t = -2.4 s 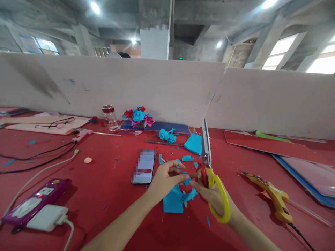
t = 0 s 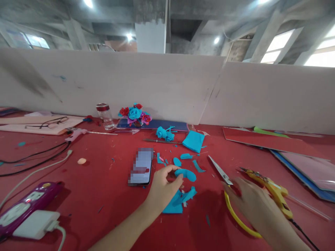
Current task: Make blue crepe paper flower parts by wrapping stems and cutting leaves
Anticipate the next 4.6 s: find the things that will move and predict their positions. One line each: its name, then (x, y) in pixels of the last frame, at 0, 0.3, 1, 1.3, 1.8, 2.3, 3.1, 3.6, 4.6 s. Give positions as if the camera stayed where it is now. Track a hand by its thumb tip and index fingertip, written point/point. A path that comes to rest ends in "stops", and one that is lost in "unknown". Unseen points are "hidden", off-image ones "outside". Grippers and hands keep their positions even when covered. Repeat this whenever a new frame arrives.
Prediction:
small blue crepe paper leaf: (185, 174) (185, 174) (189, 178) (191, 179) (190, 182) (194, 182) (191, 184) (192, 180) (195, 177)
left hand: (184, 174)/(184, 174) (184, 176)/(185, 176) (197, 189)/(197, 178) (198, 192)/(199, 176) (200, 197)/(200, 182) (199, 200)/(202, 185) (199, 203)/(196, 194) (192, 184)/(191, 176) (188, 178)/(186, 183)

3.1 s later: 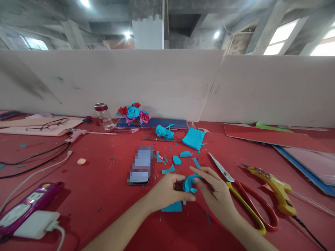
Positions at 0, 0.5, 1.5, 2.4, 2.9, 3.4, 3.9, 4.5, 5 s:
small blue crepe paper leaf: (190, 183) (191, 178) (194, 175) (194, 174) (193, 179) (193, 180) (193, 181) (190, 183) (188, 183)
left hand: (198, 201)/(195, 192) (191, 183)/(190, 174) (187, 176)/(185, 181) (186, 176)/(183, 179) (187, 177)/(182, 180) (187, 181)/(187, 177) (188, 181)/(188, 179) (186, 181)/(190, 183) (183, 174)/(188, 173)
right hand: (196, 178)/(189, 169) (196, 176)/(194, 175) (193, 174)/(190, 176) (194, 174)/(190, 176) (192, 182)/(188, 170) (193, 181)/(189, 175) (192, 182)/(189, 178) (192, 184)/(188, 182) unknown

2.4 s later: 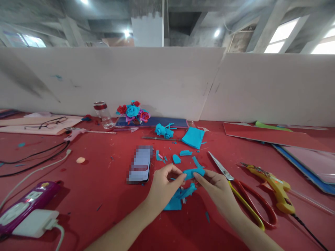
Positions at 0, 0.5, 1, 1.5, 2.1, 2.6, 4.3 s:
small blue crepe paper leaf: (194, 173) (193, 177) (192, 178) (193, 180) (190, 182) (188, 182) (180, 169)
left hand: (186, 174)/(183, 178) (187, 175)/(182, 179) (186, 179)/(187, 176) (188, 179)/(188, 178) (186, 179)/(189, 182) (183, 172)/(188, 172) (181, 167)/(178, 164)
right hand: (193, 172)/(190, 175) (192, 180)/(188, 168) (192, 180)/(189, 174) (191, 180)/(189, 177) (192, 183)/(188, 181) unknown

